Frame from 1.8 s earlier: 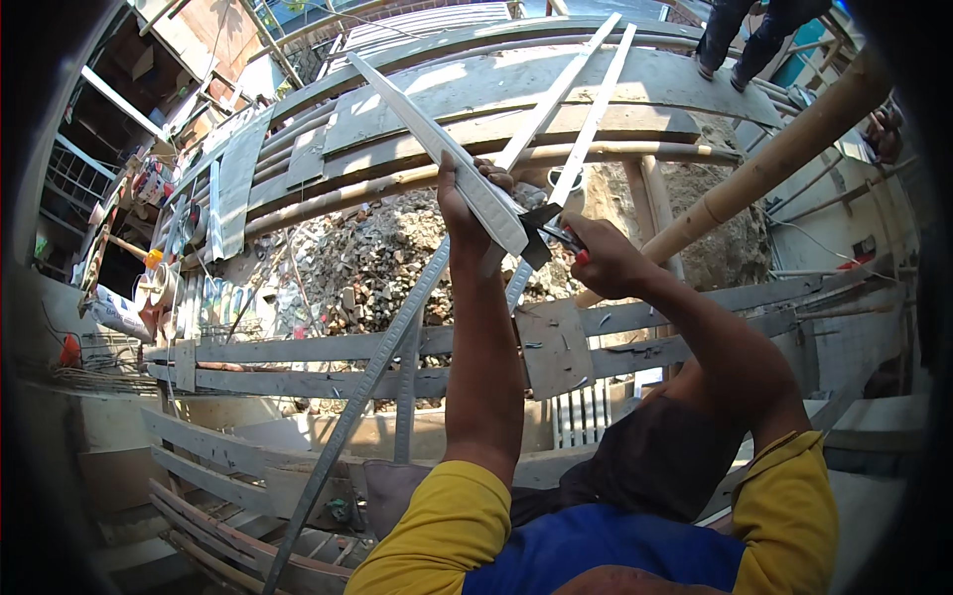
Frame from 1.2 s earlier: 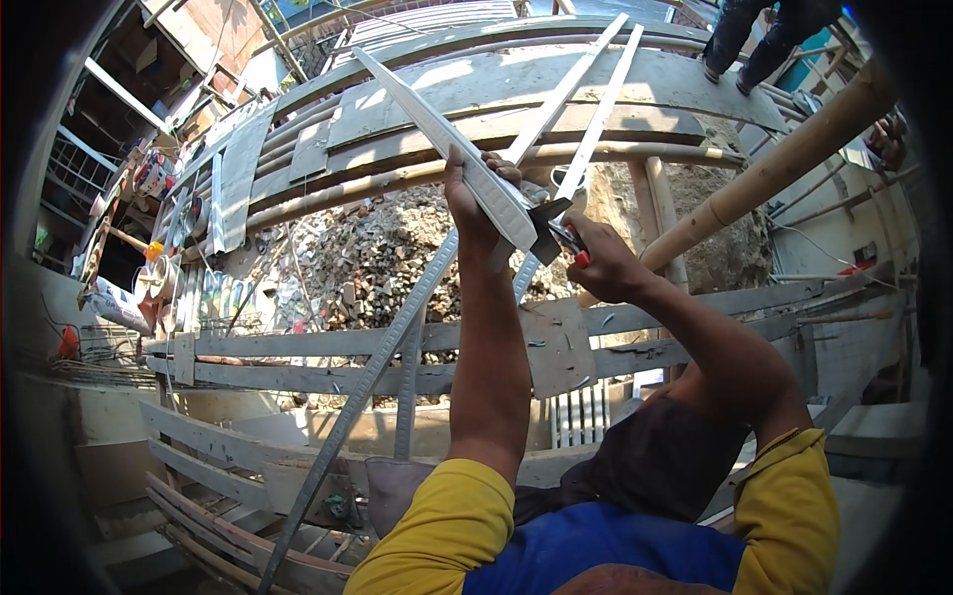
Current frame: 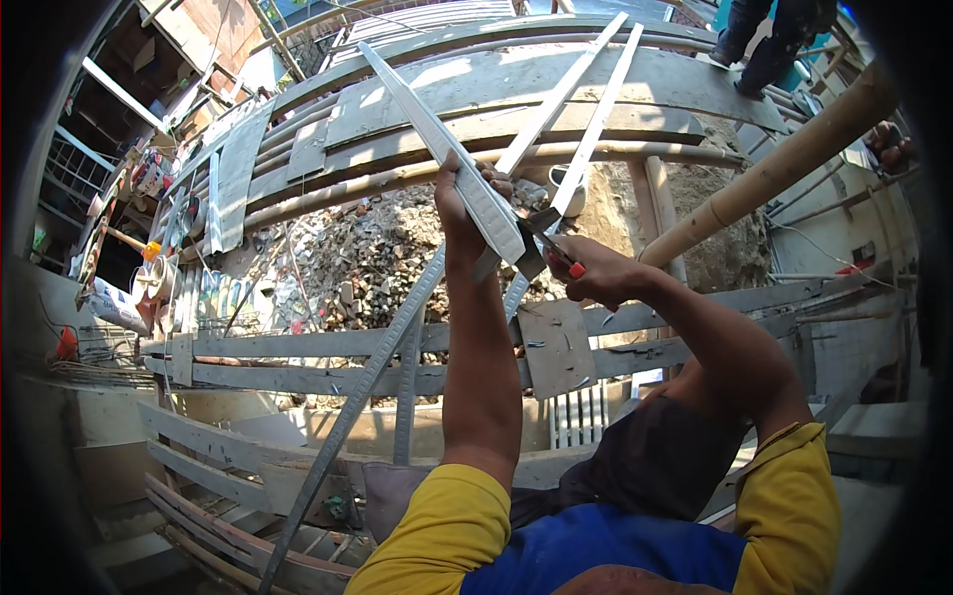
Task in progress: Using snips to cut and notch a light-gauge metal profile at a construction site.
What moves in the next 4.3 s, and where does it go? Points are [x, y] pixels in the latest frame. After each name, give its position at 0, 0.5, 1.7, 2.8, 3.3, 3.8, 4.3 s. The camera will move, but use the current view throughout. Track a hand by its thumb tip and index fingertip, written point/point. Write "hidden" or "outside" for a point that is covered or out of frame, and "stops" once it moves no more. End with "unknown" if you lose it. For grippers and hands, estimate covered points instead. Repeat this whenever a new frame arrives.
red-handled tin snips: [558, 254] [561, 267] [585, 226] [575, 233] [563, 244] [577, 232] [589, 233]
left hand: [453, 150]/[477, 165] [449, 149]/[475, 168] [498, 170]/[504, 174] [497, 172]/[499, 178] [494, 182]/[480, 188] [494, 180]/[494, 188] [435, 176]/[476, 170]
right hand: [572, 294]/[572, 271] [580, 314]/[572, 299] [612, 238]/[596, 215] [574, 242]/[582, 220] [566, 253]/[571, 232] [588, 245]/[587, 228] [600, 250]/[602, 228]

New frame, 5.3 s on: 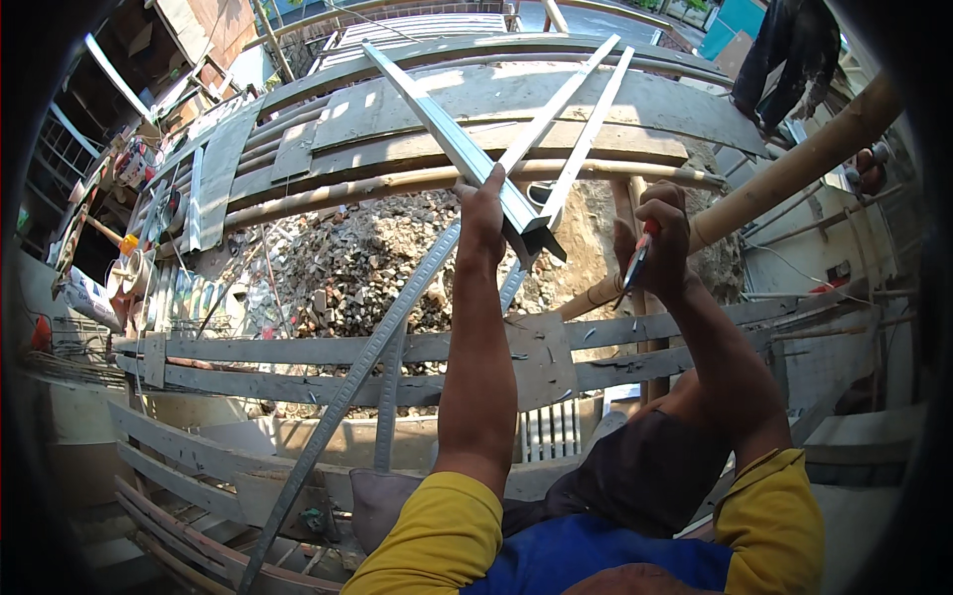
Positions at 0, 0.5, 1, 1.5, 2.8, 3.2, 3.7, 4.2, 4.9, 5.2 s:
red-handled tin snips: [639, 256] [573, 229] [597, 228] [593, 221] [574, 239] [616, 240] [627, 293] [651, 288] [648, 268] [621, 259]
short galvanized metal profile: [451, 140] [443, 139] [443, 139] [446, 139] [428, 146] [477, 169] [502, 159] [474, 136] [456, 145] [475, 135]
left hand: [494, 166]/[493, 172] [486, 163]/[481, 170] [491, 166]/[491, 171] [481, 164]/[496, 174] [419, 166]/[460, 158] [520, 213]/[524, 217] [537, 184]/[549, 195] [551, 176]/[557, 179] [540, 213]/[541, 215] [540, 231]/[541, 237]
right hand: [616, 220]/[634, 207] [593, 215]/[595, 204] [592, 223]/[601, 197] [599, 223]/[600, 190] [576, 264]/[571, 226] [616, 269]/[621, 236] [634, 300]/[643, 275] [662, 307]/[664, 272] [658, 287]/[657, 241] [635, 282]/[630, 233]

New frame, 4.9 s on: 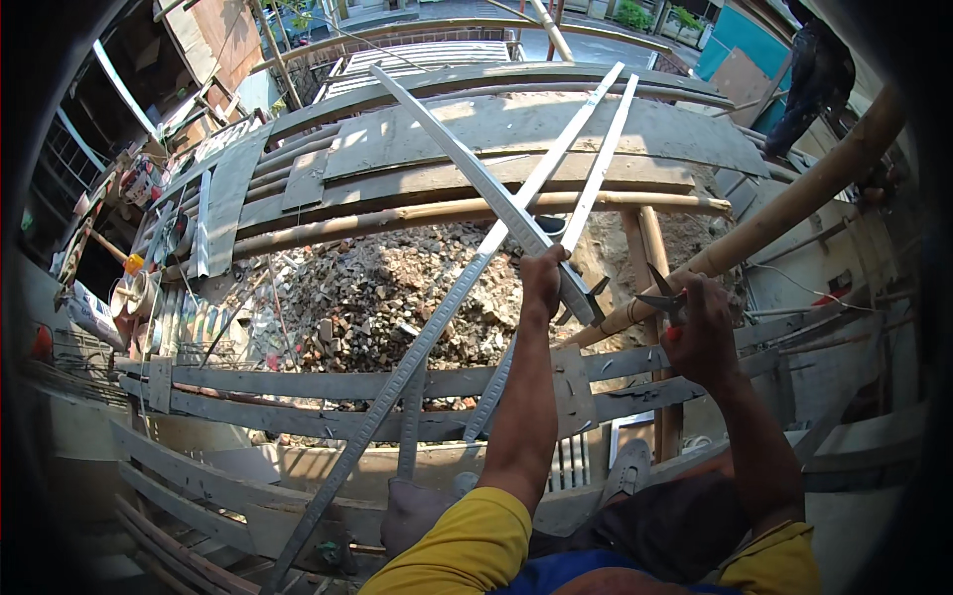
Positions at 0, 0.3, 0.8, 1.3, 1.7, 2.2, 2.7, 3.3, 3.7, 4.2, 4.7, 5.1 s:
red-handled tin snips: [672, 305] [648, 298] [616, 295] [629, 286] [619, 287] [603, 293] [607, 292] [654, 252] [693, 210] [573, 195] [505, 238] hidden
short galvanized metal profile: [488, 186] [499, 180] [488, 207] [438, 206] [447, 143] stops
galvanized metal profile: [581, 216] [581, 216] [581, 216] [581, 216] [581, 216] [611, 204] [626, 203] [633, 208] [571, 70] hidden hidden hidden
left hand: [561, 250]/[562, 251] [563, 269]/[563, 274] [528, 327]/[513, 330] [444, 334]/[413, 313] [500, 299]/[455, 276] [530, 351]/[492, 339] [546, 325]/[520, 335] [570, 349]/[537, 342] [441, 337]/[412, 317] unknown
right hand: [680, 322]/[681, 279] [660, 319]/[658, 273] [628, 317]/[626, 269] [639, 308]/[639, 263] [630, 313]/[629, 270] [614, 316]/[613, 273] [618, 317]/[616, 275] [661, 276]/[664, 246] [699, 230]/[695, 195] [597, 229]/[538, 170] [512, 263]/[447, 212] [628, 396]/[607, 342]

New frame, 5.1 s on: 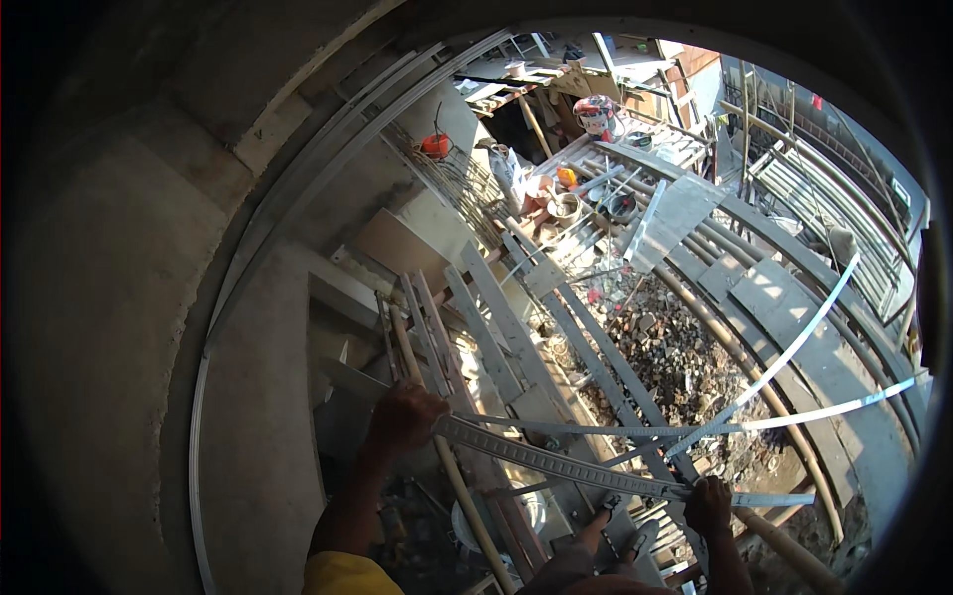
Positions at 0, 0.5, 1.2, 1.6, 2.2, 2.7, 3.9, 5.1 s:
red-handled tin snips: hidden hidden hidden hidden [681, 548] [616, 551] [683, 541] [707, 538]
galvanized metal profile: [558, 466] [536, 471] [700, 457] [777, 445] [685, 367] [624, 545] [460, 397] [271, 427]
left hand: [433, 420]/[441, 411] [425, 423]/[349, 399] [588, 556]/[591, 514] [593, 517]/[574, 490] [440, 551]/[419, 543] [374, 588]/[346, 580] [283, 593]/[264, 578] [222, 520]/[203, 511]
right hand: [696, 496]/[701, 489] [696, 503]/[704, 501] [641, 490]/[670, 478] [594, 521]/[622, 492] [626, 554]/[691, 518] [560, 556]/[623, 492] [667, 550]/[682, 527] [699, 523]/[700, 524]

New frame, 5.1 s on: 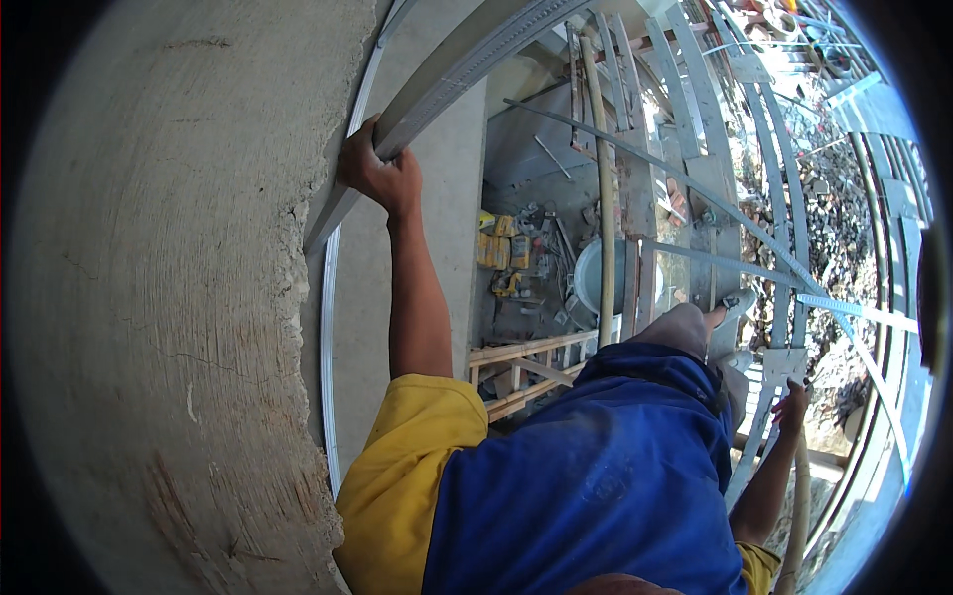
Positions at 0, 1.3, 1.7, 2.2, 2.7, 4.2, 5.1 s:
red-handled tin snips: [786, 402] [772, 410] [768, 415] [733, 392] [719, 392] [509, 253] [340, 237]
galvanized metal profile: [484, 42] outside outside outside outside [260, 191] [295, 241]
left hand: [394, 130]/[375, 120] [396, 141]/[380, 130] [394, 147]/[378, 131] [379, 154]/[360, 130] [371, 162]/[340, 149] [349, 219]/[326, 192] [329, 238]/[313, 216]
right hand: [792, 379]/[789, 382] [770, 399]/[783, 406] [764, 401]/[779, 404] [726, 389]/[731, 392] [708, 394]/[707, 406] [503, 265]/[514, 260] [338, 239]/[346, 251]

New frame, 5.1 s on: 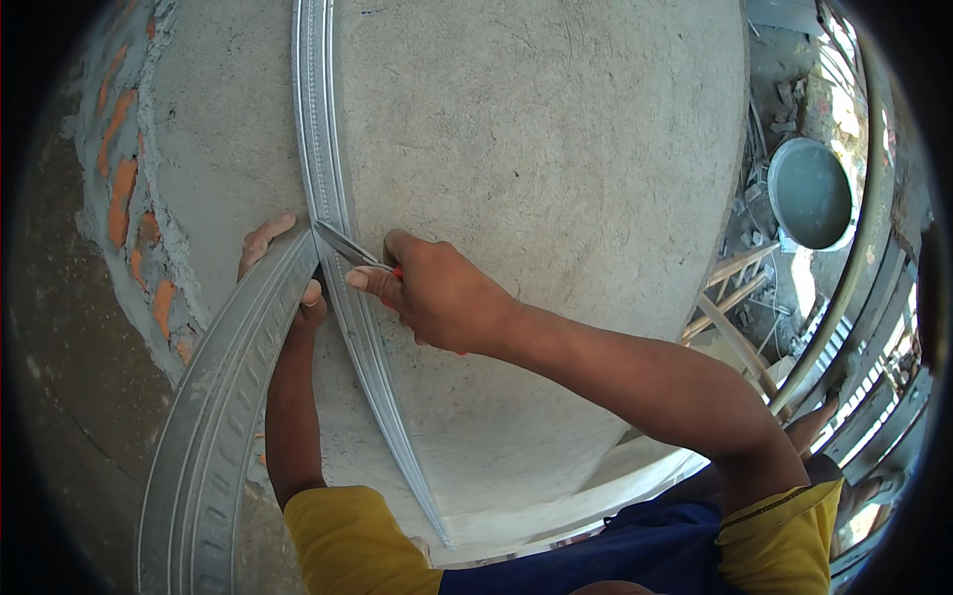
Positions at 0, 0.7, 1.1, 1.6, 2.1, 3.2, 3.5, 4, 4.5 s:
red-handled tin snips: [365, 260] [369, 313] [443, 347] [861, 435] [842, 544] [832, 548] [817, 575] hidden hidden
galvanized metal profile: [216, 402] [225, 381] [208, 383] [131, 450] hidden hidden hidden hidden hidden
right hand: [354, 285]/[397, 290] [359, 323]/[400, 322] [449, 366]/[486, 371] [859, 431]/[859, 437] [845, 538]/[839, 540] [828, 545]/[824, 547] [813, 573]/[810, 574] unknown

